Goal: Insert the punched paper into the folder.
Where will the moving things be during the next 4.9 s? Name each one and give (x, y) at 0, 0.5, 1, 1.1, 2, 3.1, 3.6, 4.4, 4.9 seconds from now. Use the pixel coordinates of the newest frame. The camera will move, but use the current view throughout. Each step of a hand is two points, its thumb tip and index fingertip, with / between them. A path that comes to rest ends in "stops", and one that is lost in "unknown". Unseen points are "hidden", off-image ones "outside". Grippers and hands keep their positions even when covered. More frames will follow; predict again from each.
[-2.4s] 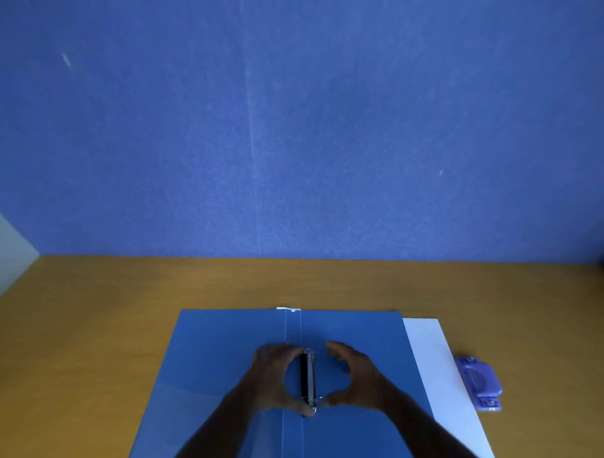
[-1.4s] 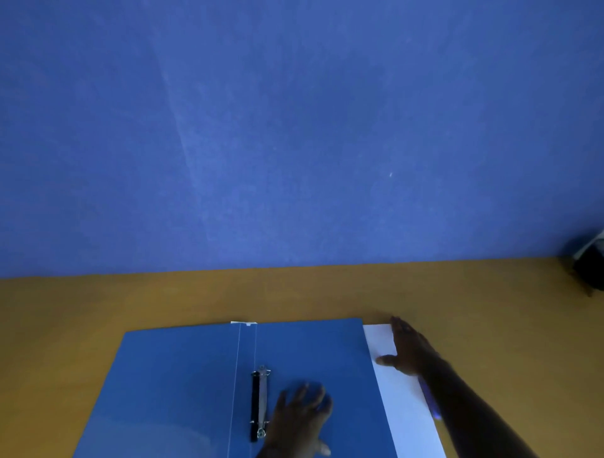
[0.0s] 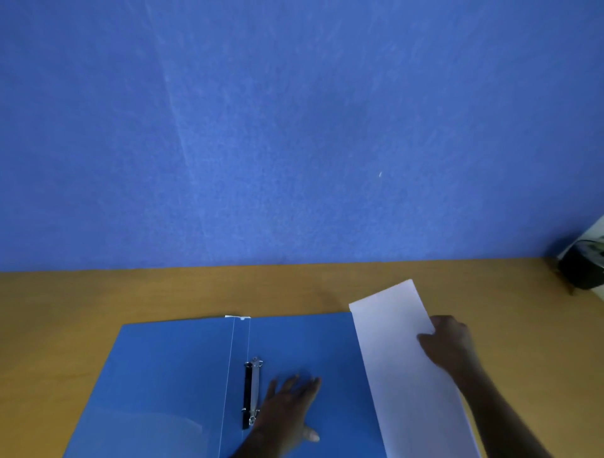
white punched paper: (408, 378) (366, 336) (345, 328) (344, 327) (314, 376) (302, 388) (304, 391) stops
left hand: (316, 433)/(318, 372) (328, 337)/(310, 309) (303, 340)/(301, 326) (302, 336)/(301, 321) (267, 349)/(270, 357) (253, 366)/(255, 384) (254, 386)/(251, 390) (261, 405)/(254, 397) (257, 409)/(248, 395)
right hand: (424, 339)/(424, 339) (404, 311)/(400, 305) (368, 338)/(370, 332) (372, 341)/(370, 331) (348, 365)/(346, 370) (330, 375)/(332, 384) (332, 374)/(334, 380) (335, 368)/(337, 375) (338, 393)/(351, 385)

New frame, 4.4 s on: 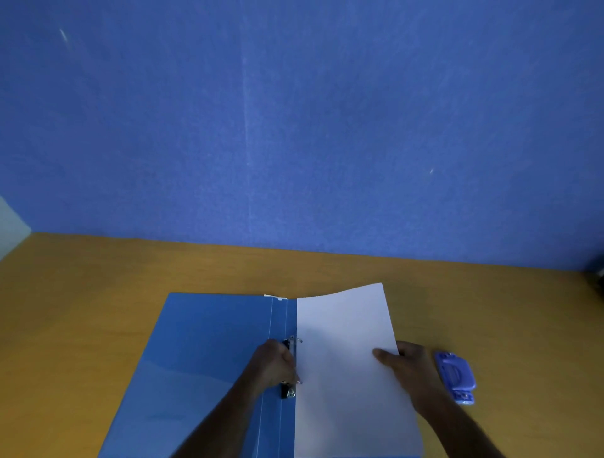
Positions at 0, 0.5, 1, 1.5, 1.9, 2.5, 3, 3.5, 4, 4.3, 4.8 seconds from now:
left hand: (301, 380)/(293, 372) (297, 383)/(289, 369) (300, 382)/(288, 365) (291, 393)/(284, 338) (287, 396)/(286, 335) (293, 392)/(289, 334) (293, 358)/(278, 363) (304, 357)/(295, 357) (310, 362)/(298, 357) (311, 352)/(298, 355) (298, 363)/(296, 334)
right hand: (376, 353)/(377, 360) (373, 378)/(386, 372) (299, 393)/(307, 334) (300, 384)/(303, 334) (299, 381)/(301, 334) (296, 380)/(298, 334) (302, 399)/(307, 335) (296, 407)/(305, 332) (295, 402)/(302, 332) stops

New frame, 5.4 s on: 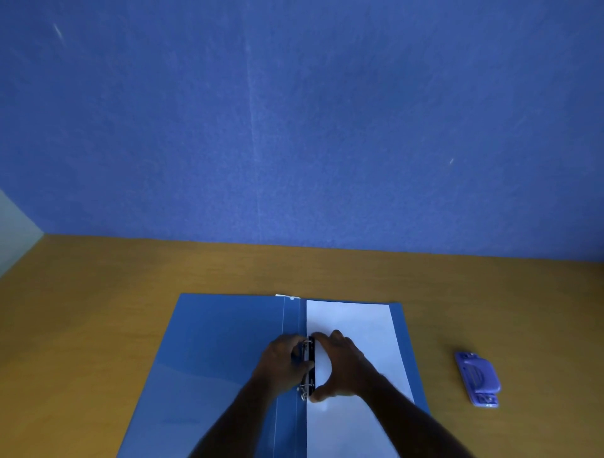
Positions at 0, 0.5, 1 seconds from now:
left hand: (311, 363)/(309, 341) (295, 361)/(312, 340) (296, 360)/(311, 340)

